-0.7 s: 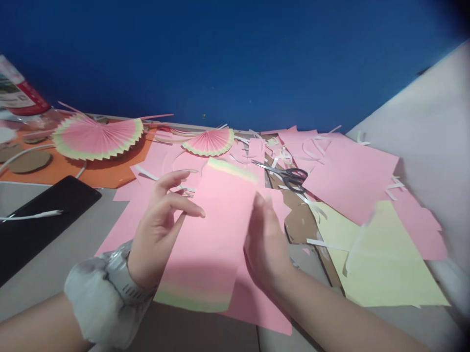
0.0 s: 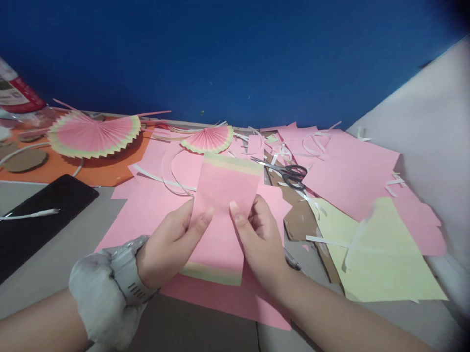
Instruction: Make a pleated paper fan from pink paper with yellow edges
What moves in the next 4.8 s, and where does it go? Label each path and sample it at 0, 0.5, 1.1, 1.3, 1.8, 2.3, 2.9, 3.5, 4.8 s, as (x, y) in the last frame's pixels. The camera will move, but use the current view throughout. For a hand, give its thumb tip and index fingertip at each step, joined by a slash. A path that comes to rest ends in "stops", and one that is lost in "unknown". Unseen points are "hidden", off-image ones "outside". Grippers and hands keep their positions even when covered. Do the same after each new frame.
pink paper with yellow edges: (222, 213) (220, 213) (205, 192) (207, 194) (213, 211) (215, 216) (219, 218) (215, 230) (218, 240)
left hand: (217, 214)/(224, 201) (213, 210)/(223, 195) (197, 193)/(207, 177) (202, 200)/(206, 175) (211, 213)/(221, 192) (219, 217)/(226, 198) (237, 253)/(236, 206) (229, 253)/(236, 236) (231, 234)/(238, 258)
right hand: (234, 204)/(232, 198) (233, 206)/(232, 205) (218, 217)/(237, 223) (217, 221)/(236, 223) (222, 228)/(228, 223) (232, 215)/(226, 201) (205, 236)/(223, 202) (215, 228)/(214, 224) (236, 203)/(225, 216)

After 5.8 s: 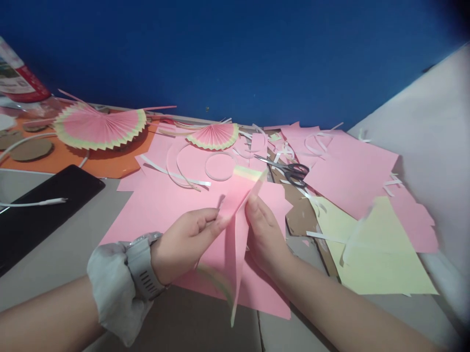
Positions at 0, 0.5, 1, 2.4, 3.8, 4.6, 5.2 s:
left hand: (237, 220)/(233, 237) (229, 217)/(225, 228) (222, 222)/(219, 237) (226, 216)/(236, 239) (231, 225)/(223, 250) (233, 218)/(233, 246) (235, 227)/(237, 259)

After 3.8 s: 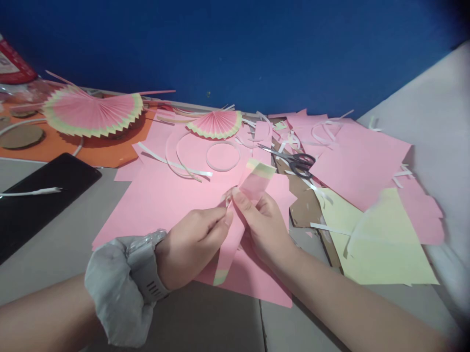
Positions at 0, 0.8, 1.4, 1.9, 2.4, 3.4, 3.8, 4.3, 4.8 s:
pink paper with yellow edges: (236, 217) (238, 218) (237, 222) (234, 240) (228, 241) (225, 251) (228, 250) stops
left hand: (234, 215)/(226, 240) (237, 207)/(236, 236) (238, 217)/(240, 249) (238, 212)/(230, 237) (234, 211)/(230, 239) (225, 203)/(221, 215) (221, 207)/(217, 215) (224, 199)/(216, 211) (224, 199)/(217, 212)
right hand: (237, 190)/(228, 202) (241, 189)/(228, 199) (260, 178)/(241, 187) (240, 190)/(227, 203) (249, 183)/(245, 199) (238, 197)/(237, 208) (242, 197)/(237, 209) (238, 192)/(239, 206) (241, 189)/(247, 209)

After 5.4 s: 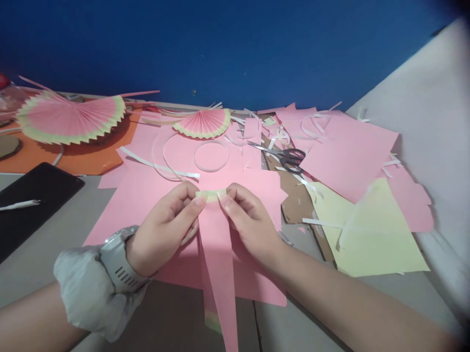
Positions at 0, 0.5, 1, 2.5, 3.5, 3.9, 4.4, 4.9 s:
pink paper with yellow edges: (217, 252) (217, 250) (213, 244) (217, 226) (224, 222) (222, 219) (212, 208) (206, 203)
left hand: (207, 196)/(197, 212) (205, 192)/(197, 210) (197, 188)/(189, 204) (205, 196)/(199, 222) (224, 217)/(207, 237) (220, 213)/(205, 233) (210, 204)/(199, 224) (202, 196)/(195, 218)
right hand: (222, 194)/(233, 212) (217, 199)/(233, 217) (215, 199)/(231, 221) (221, 198)/(237, 222) (229, 190)/(236, 216) (228, 192)/(237, 217) (220, 195)/(232, 218) (212, 198)/(223, 223)

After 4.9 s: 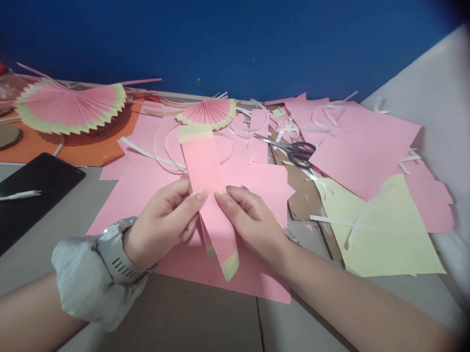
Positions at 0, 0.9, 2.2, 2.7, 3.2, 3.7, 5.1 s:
pink paper with yellow edges: (210, 196) (204, 187) (227, 168) (204, 148) (215, 149) (214, 146) (215, 145)
left hand: (205, 189)/(198, 211) (202, 179)/(193, 203) (226, 222)/(213, 243) (218, 201)/(207, 224) (211, 194)/(200, 221) (209, 196)/(197, 219) (208, 193)/(201, 218)
right hand: (217, 191)/(228, 217) (216, 193)/(243, 214) (237, 180)/(247, 207) (239, 181)/(237, 212) (229, 188)/(238, 216) (228, 189)/(239, 216) (225, 189)/(240, 214)

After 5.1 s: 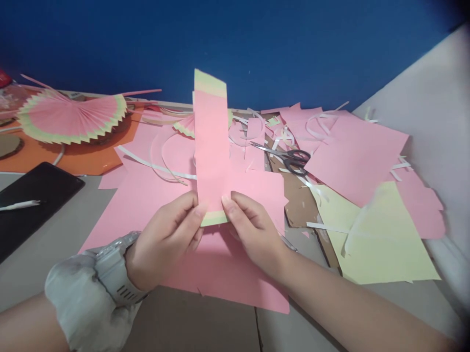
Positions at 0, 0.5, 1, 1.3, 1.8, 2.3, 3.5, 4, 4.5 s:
pink paper with yellow edges: (212, 156) (190, 187) (193, 199) (201, 206) (199, 220) (205, 229) (199, 276) (202, 275) (205, 252)
left hand: (206, 203)/(199, 228) (203, 199)/(193, 236) (201, 199)/(187, 250) (207, 207)/(187, 258) (204, 206)/(185, 252) (208, 209)/(187, 243) (212, 205)/(205, 221) (208, 202)/(200, 220) unknown
right hand: (222, 199)/(237, 224) (212, 210)/(227, 237) (214, 209)/(235, 231) (214, 208)/(234, 230) (213, 212)/(226, 237) (213, 213)/(229, 236) (202, 222)/(222, 243) (201, 223)/(226, 241) (204, 220)/(225, 238)

